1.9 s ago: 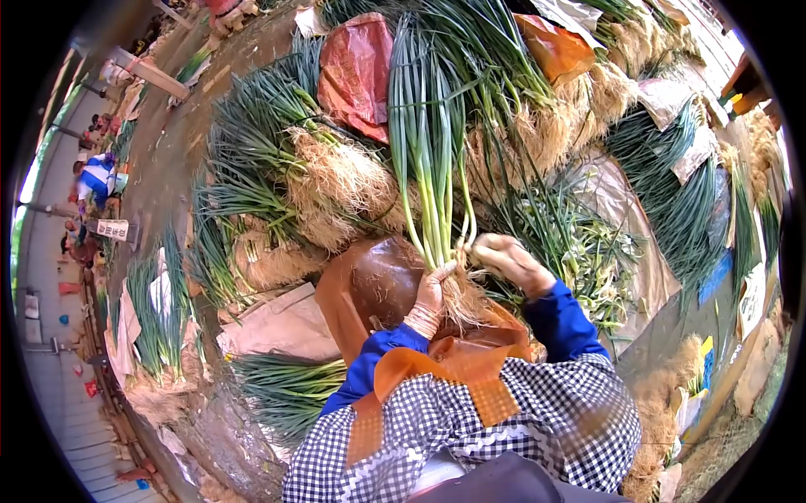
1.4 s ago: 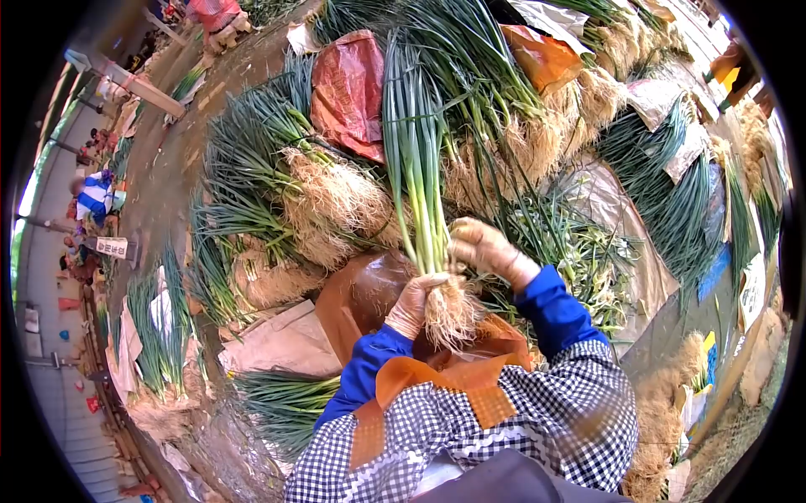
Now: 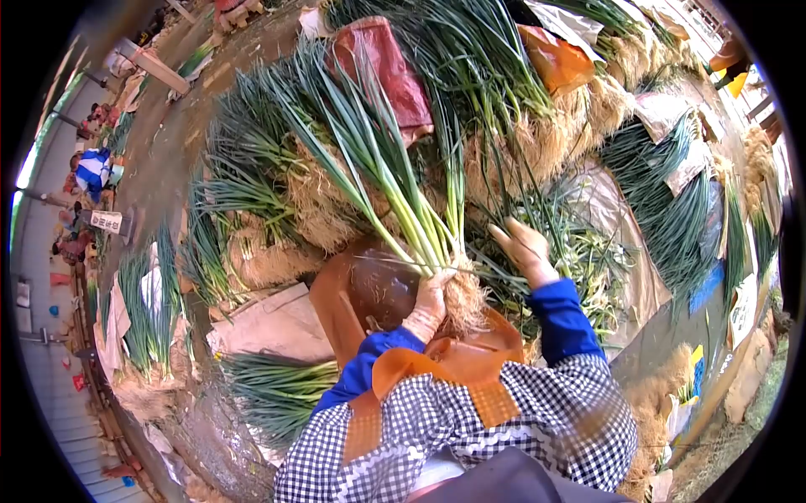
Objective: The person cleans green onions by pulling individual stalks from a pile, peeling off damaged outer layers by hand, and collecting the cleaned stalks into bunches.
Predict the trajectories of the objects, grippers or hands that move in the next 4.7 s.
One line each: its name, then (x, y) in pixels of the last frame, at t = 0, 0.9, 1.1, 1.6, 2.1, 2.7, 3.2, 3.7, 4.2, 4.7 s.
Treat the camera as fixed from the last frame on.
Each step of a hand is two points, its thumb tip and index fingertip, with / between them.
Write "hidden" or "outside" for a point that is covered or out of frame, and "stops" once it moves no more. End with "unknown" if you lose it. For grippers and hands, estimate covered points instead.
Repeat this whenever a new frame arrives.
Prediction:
bunch of peeled green onions: (401, 195) (397, 197) (397, 197) (399, 196) (401, 195) (395, 196) (401, 198) (397, 196) (390, 199) (353, 177)
left hand: (449, 269)/(454, 256) (450, 269)/(451, 255) (450, 264)/(451, 250) (455, 266)/(451, 251) (444, 262)/(448, 250) (430, 273)/(438, 262) (441, 275)/(447, 261) (444, 275)/(444, 259) (420, 280)/(430, 248) (420, 257)/(428, 226)
right hand: (493, 236)/(507, 235) (446, 208)/(438, 213) (466, 226)/(451, 229) (451, 226)/(465, 227) (498, 251)/(505, 243) (447, 195)/(441, 199) (473, 195)/(467, 202) (489, 161)/(485, 164) (502, 203)/(514, 202) (486, 116)/(498, 120)

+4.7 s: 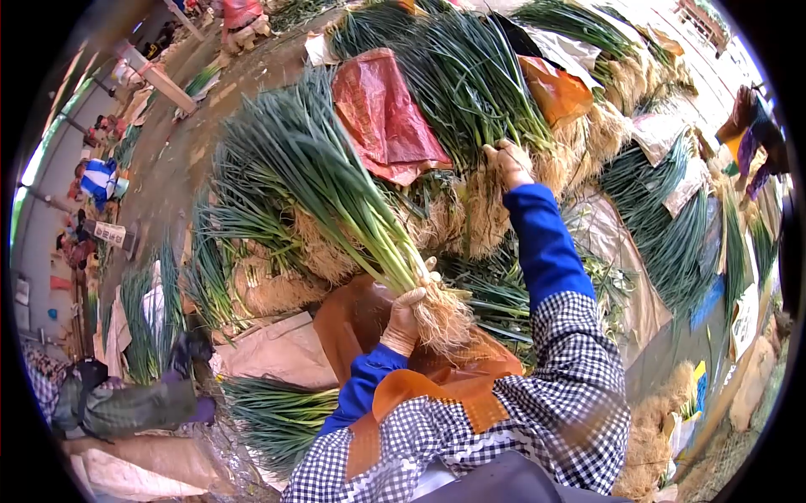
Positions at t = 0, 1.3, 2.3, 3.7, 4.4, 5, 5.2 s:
bunch of peeled green onions: (359, 214) (390, 227) (391, 232) (402, 236) (391, 226) (398, 232) (396, 233)
left hand: (423, 293)/(431, 262) (461, 296)/(456, 279) (439, 307)/(447, 293) (441, 308)/(451, 297) (435, 294)/(442, 283) (447, 298)/(455, 285) (448, 303)/(455, 291)
right hand: (487, 151)/(499, 154) (454, 246)/(467, 244) (447, 255)/(429, 254) (477, 309)/(481, 310) (471, 225)/(458, 231) (500, 280)/(500, 275) (459, 278)/(460, 273)

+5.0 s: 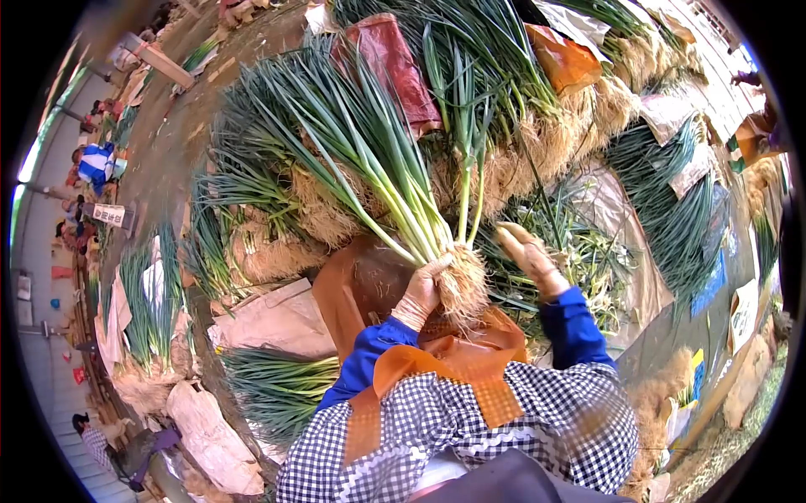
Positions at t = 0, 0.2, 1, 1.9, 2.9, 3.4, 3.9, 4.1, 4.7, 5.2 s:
bunch of peeled green onions: (399, 189) (397, 189) (375, 208) (146, 355) (295, 381) (282, 377) stops
fanned bunch of green onions: hidden hidden hidden hidden hidden (486, 107) (467, 176) (469, 184) (467, 192) (466, 178)
left hand: (449, 261)/(457, 247) (450, 266)/(458, 254) (395, 286)/(418, 265) (155, 407)/(149, 385) (329, 351)/(334, 345) (291, 332)/(285, 326) (480, 254)/(482, 241) (471, 259)/(476, 254) (481, 265)/(490, 266) (459, 254)/(468, 255)
right hand: (504, 244)/(504, 239) (461, 241)/(463, 236) (450, 194)/(443, 175) (250, 424)/(276, 423) (534, 263)/(531, 245) (485, 147)/(493, 144) (478, 226)/(478, 233) (479, 205)/(474, 217) (566, 234)/(564, 247) (469, 233)/(471, 238)

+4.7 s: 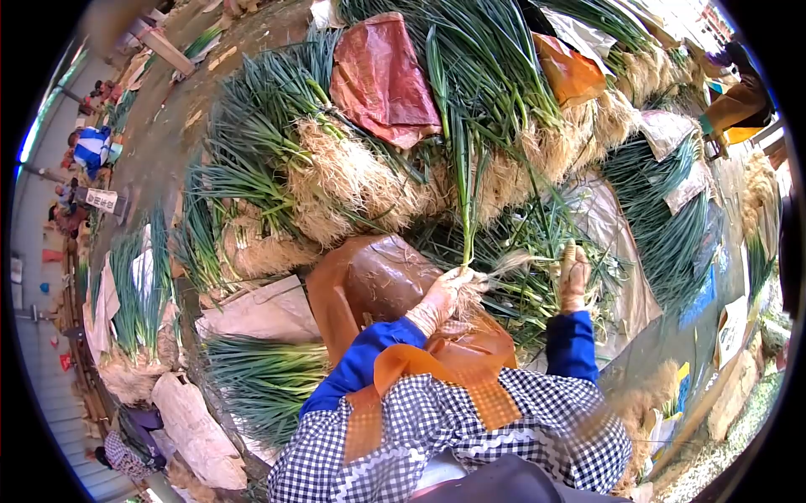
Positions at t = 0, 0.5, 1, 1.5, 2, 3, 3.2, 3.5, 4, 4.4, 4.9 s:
fanned bunch of green onions: (463, 199) (463, 184) (458, 189) (407, 174) (455, 197) (456, 201) (455, 199) (469, 210) (466, 209) (361, 184) (376, 204)
left hand: (473, 272)/(482, 274) (452, 259)/(461, 261) (442, 251)/(458, 256) (438, 255)/(439, 251) (474, 272)/(473, 257) (468, 262)/(473, 253) (469, 261)/(471, 250) (489, 281)/(494, 274) (475, 276)/(480, 271) (410, 258)/(428, 258) (463, 260)/(453, 262)
right hand: (559, 245)/(556, 258) (463, 239)/(464, 244) (490, 231)/(496, 241) (483, 163)/(488, 163) (472, 223)/(472, 230) (539, 265)/(548, 272) (484, 236)/(475, 240) (514, 251)/(513, 259) (504, 240)/(510, 235) (470, 161)/(468, 163) (458, 231)/(456, 228)

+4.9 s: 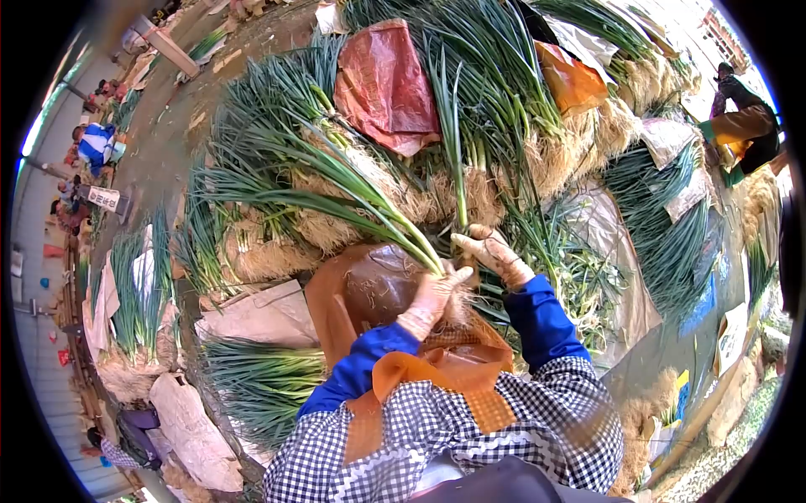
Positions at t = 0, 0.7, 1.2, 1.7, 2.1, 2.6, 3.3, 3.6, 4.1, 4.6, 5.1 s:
fanned bunch of green onions: (378, 211) (383, 211) (380, 211) (374, 210) (383, 213) (372, 200) (392, 216) (392, 213) (390, 209) (394, 211) (386, 213)
left hand: (464, 268)/(453, 270) (461, 271)/(450, 271) (451, 265)/(445, 266) (445, 264)/(445, 260) (446, 262)/(439, 263) (428, 251)/(447, 249) (468, 284)/(468, 274) (456, 271)/(455, 264) (451, 279)/(464, 270) (454, 270)/(460, 266) (439, 265)/(448, 258)
right hand: (459, 239)/(457, 236) (473, 232)/(481, 236) (552, 255)/(555, 268) (447, 200)/(441, 213) (546, 270)/(559, 273) (516, 202)/(497, 203) (458, 230)/(459, 234) (494, 291)/(504, 296) (479, 202)/(450, 201) (453, 206)/(442, 227) (551, 260)/(548, 270)

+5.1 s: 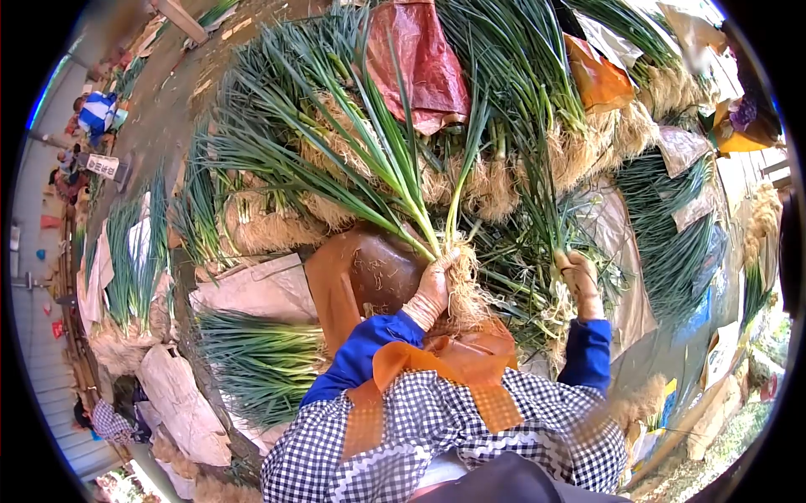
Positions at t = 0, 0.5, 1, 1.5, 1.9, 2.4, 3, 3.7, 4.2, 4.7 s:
fanned bunch of green onions: (401, 191) (379, 169) (426, 199) (430, 199) (425, 198) (435, 200) (438, 199) (430, 196) stops
left hand: (452, 250)/(461, 243) (439, 232)/(440, 224) (486, 276)/(490, 266) (481, 274)/(488, 266) (474, 271)/(476, 260) (484, 268)/(481, 257) (475, 269)/(474, 262) (473, 270)/(472, 258) stops
right hand: (561, 255)/(558, 264) (499, 145)/(504, 155) (483, 212)/(486, 210) (511, 213)/(492, 221) (487, 273)/(481, 271) (473, 205)/(476, 205) (521, 279)/(530, 255) (484, 196)/(480, 181) (513, 263)/(514, 253) (496, 258)/(482, 262)

